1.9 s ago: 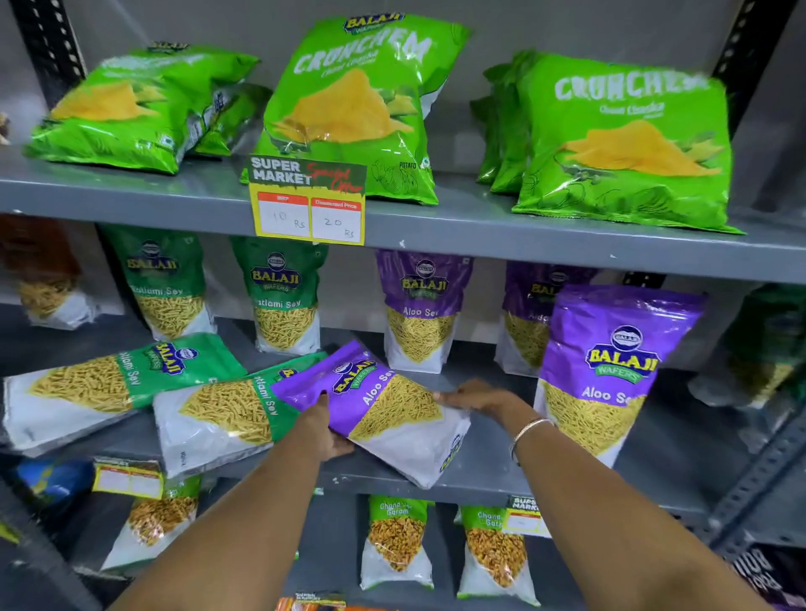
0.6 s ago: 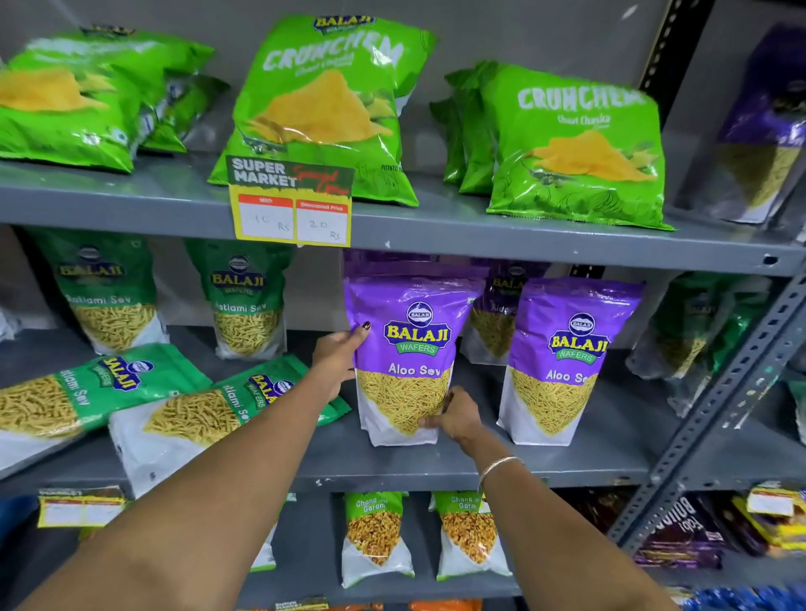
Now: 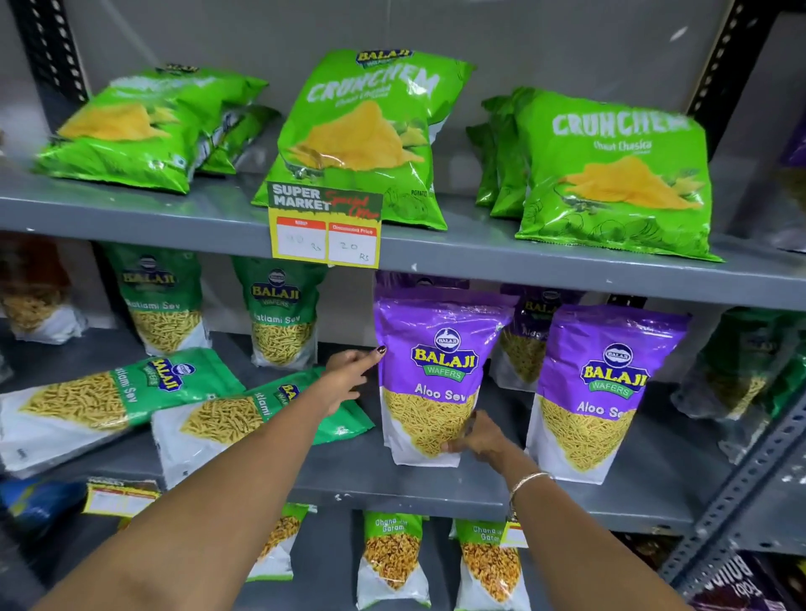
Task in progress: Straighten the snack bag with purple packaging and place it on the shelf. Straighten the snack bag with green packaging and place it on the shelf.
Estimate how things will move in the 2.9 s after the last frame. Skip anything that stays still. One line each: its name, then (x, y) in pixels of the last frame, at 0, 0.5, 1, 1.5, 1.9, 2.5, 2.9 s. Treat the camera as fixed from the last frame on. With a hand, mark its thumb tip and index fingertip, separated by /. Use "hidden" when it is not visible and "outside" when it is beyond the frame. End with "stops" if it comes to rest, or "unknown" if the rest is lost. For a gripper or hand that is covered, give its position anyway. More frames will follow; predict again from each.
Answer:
green Ratlami Sev snack bag: (246, 420) (246, 420) (228, 421) (225, 354) (240, 350) (273, 361) (275, 364)
left hand: (382, 350)/(380, 362) (197, 394)/(180, 407) (176, 434)/(180, 428) (173, 419)/(185, 402) (187, 421)/(210, 396) (230, 432)/(229, 401) (236, 435)/(233, 400)
right hand: (431, 455)/(456, 431) (319, 449)/(323, 462) (248, 423)/(242, 426) (237, 397)/(258, 370) (256, 394)/(253, 388) (280, 413)/(293, 390) (285, 414)/(301, 388)

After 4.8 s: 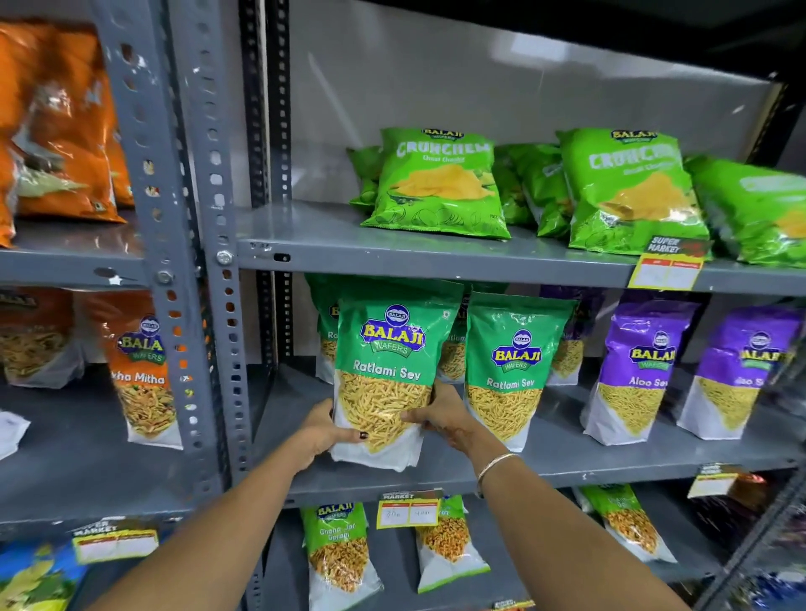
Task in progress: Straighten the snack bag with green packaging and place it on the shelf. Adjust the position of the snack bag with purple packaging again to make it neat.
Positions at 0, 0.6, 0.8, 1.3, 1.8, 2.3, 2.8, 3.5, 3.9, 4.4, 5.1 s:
purple Aloo Sev snack bag: (640, 372) (640, 372) (640, 372) (640, 372) (640, 372) (640, 372) (640, 372) (640, 372) (640, 372) (631, 370) (614, 372)
green Ratlami Sev snack bag: (510, 372) (510, 372) (510, 372) (510, 372) (510, 372) (510, 372) (509, 371) (499, 374) (499, 374) (490, 374) (490, 374)
green Ratlami Sev snack bag: (388, 374) (378, 379) (380, 382) (358, 382) (358, 382) (364, 381) (350, 382) stops
left hand: (361, 441)/(348, 411) (362, 447)/(341, 419) (361, 451)/(343, 426) (339, 390)/(312, 389) (326, 378)/(308, 384) (344, 434)/(318, 425) (415, 458)/(398, 468) (474, 432)/(454, 426) (480, 433)/(453, 419) (534, 453)/(530, 462) (615, 431)/(593, 422)
right hand: (397, 422)/(406, 387) (395, 431)/(404, 397) (378, 444)/(400, 412) (375, 392)/(385, 378) (387, 370)/(391, 360) (380, 436)/(396, 421) (504, 439)/(522, 427) (507, 438)/(511, 407) (509, 439)/(514, 410) (607, 436)/(617, 439) (634, 435)/(643, 415)

